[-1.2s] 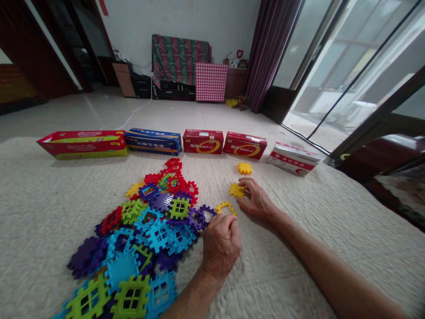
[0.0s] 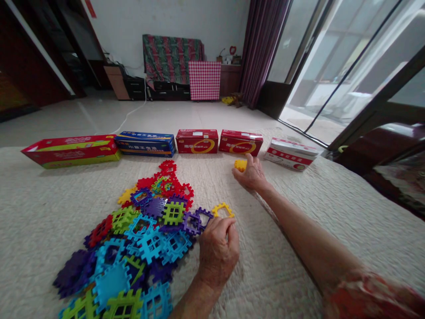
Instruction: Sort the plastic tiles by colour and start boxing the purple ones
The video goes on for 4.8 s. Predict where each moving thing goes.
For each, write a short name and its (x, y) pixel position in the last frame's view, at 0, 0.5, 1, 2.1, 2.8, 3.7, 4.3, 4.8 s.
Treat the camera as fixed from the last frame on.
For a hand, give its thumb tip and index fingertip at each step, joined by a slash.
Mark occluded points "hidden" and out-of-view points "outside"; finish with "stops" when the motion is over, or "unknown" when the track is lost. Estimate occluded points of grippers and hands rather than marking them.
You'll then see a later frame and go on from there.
yellow open-frame tile: (222, 212) (222, 212) (222, 216) (243, 161) stops
solid yellow tile: (127, 194) (127, 194) (127, 194) (127, 194) (127, 194) (126, 193) (126, 192) (170, 184)
left hand: (230, 225)/(238, 224) (230, 225)/(238, 224) (200, 213)/(203, 203) (215, 213)/(213, 203) (217, 217)/(219, 204) (142, 189)/(134, 191) (145, 180)/(136, 183) (170, 170)/(168, 171)
right hand: (236, 169)/(246, 156) (237, 169)/(244, 156) (232, 222)/(215, 210) (250, 167)/(243, 158) (234, 188)/(227, 182) (234, 187)/(228, 184) (234, 187)/(228, 184) (236, 185)/(230, 181)

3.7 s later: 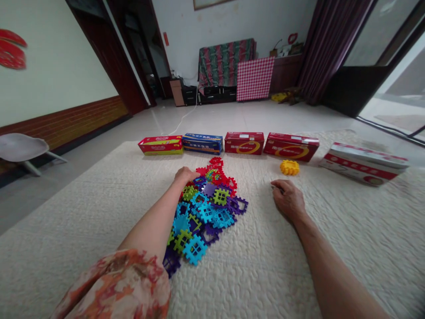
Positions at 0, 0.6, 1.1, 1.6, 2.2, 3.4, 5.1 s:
solid yellow tile: (191, 177) (193, 176) (222, 174) (250, 185) stops
solid yellow tile: hidden hidden hidden hidden (200, 192) (202, 191) (244, 190)
left hand: (198, 177)/(192, 177) (202, 170)/(196, 171) (221, 165)/(219, 166) (208, 200)/(215, 190) (204, 181)/(203, 176) (199, 198)/(201, 189) (181, 191)/(184, 191)
right hand: (276, 188)/(270, 185) (277, 188)/(270, 185) (279, 187)/(273, 182) (239, 203)/(233, 193) (238, 206)/(231, 200) (250, 194)/(246, 186) (252, 190)/(249, 184)

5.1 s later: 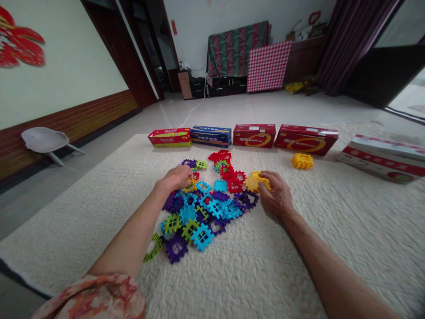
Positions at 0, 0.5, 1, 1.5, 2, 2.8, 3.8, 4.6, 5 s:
solid yellow tile: hidden hidden hidden hidden hidden hidden (292, 179) (321, 179) (323, 171)
solid yellow tile: (252, 183) (278, 186) stops
yellow open-frame tile: (189, 185) (309, 200) stops
pile of multicoloured tiles: (201, 204) (201, 204) (199, 200) (194, 203) (193, 198) (189, 180) stops
left hand: (189, 181)/(192, 181) (241, 176)/(242, 172) (247, 209)/(246, 202) (206, 179)/(206, 168) (173, 263)/(172, 220) (216, 196)/(225, 183) (268, 173)/(275, 172) stops
right hand: (261, 182)/(257, 176) (265, 180)/(262, 173) (259, 183)/(255, 179) (258, 185)/(253, 180) (202, 254)/(198, 215) (244, 194)/(239, 178) (290, 194)/(288, 172) (323, 188)/(317, 172) (321, 177)/(317, 165)

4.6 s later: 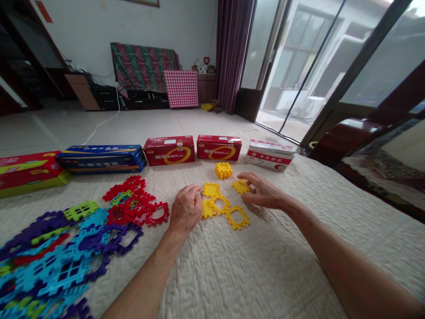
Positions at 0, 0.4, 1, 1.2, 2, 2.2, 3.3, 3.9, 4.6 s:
solid yellow tile: (240, 186) (240, 178) (223, 167) (222, 168) (221, 169) (225, 167) (227, 166) (228, 166) (231, 165)
left hand: (196, 195)/(203, 189) (197, 195)/(203, 191) (196, 196)/(204, 193) (197, 195)/(204, 192) (196, 195)/(203, 191) (195, 194)/(202, 190) (184, 191)/(192, 183) stops
right hand: (244, 195)/(236, 179) (240, 184)/(234, 173) (225, 176)/(217, 160) (225, 176)/(214, 162) (224, 179)/(214, 164) (229, 177)/(218, 162) (213, 196)/(201, 186) (231, 177)/(222, 157) (231, 175)/(225, 161)

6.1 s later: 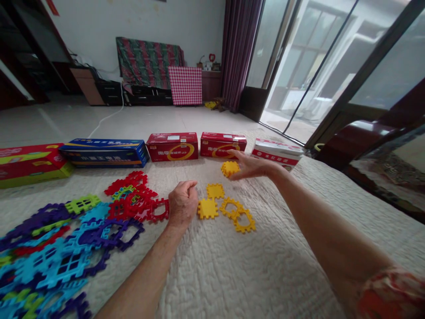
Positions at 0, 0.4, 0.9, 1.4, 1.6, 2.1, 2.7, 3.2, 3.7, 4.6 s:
solid yellow tile: (215, 191) (215, 191) (215, 191) (215, 191) (215, 191) (234, 186) (238, 189) (235, 164) (234, 168) (234, 170)
right hand: (230, 179)/(226, 152) (219, 170)/(227, 154) (223, 172)/(227, 158) (221, 166)/(227, 153) (220, 196)/(211, 185) (236, 179)/(234, 186) (241, 197)/(231, 184) (237, 169)/(232, 156) (241, 177)/(231, 160) (214, 214)/(204, 196)

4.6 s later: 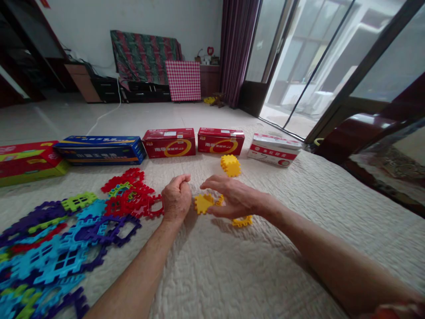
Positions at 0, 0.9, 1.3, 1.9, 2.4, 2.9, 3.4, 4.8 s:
solid yellow tile: (204, 204) (233, 170) (233, 170) (233, 170) (233, 170) hidden hidden hidden
yellow tile with rounded cutout: (223, 202) (223, 202) (223, 202) (252, 193) (247, 188) (236, 173) (236, 173) hidden
yellow open-frame tile: (242, 219) (242, 219) (242, 219) (242, 219) (242, 219) (242, 219) (241, 216) (235, 176)
right hand: (210, 209)/(201, 192) (237, 180)/(229, 163) (224, 215)/(222, 200) (255, 191)/(244, 179) (252, 195)/(245, 188) (239, 181)/(234, 171) (249, 233)/(237, 214) (240, 184)/(233, 169)

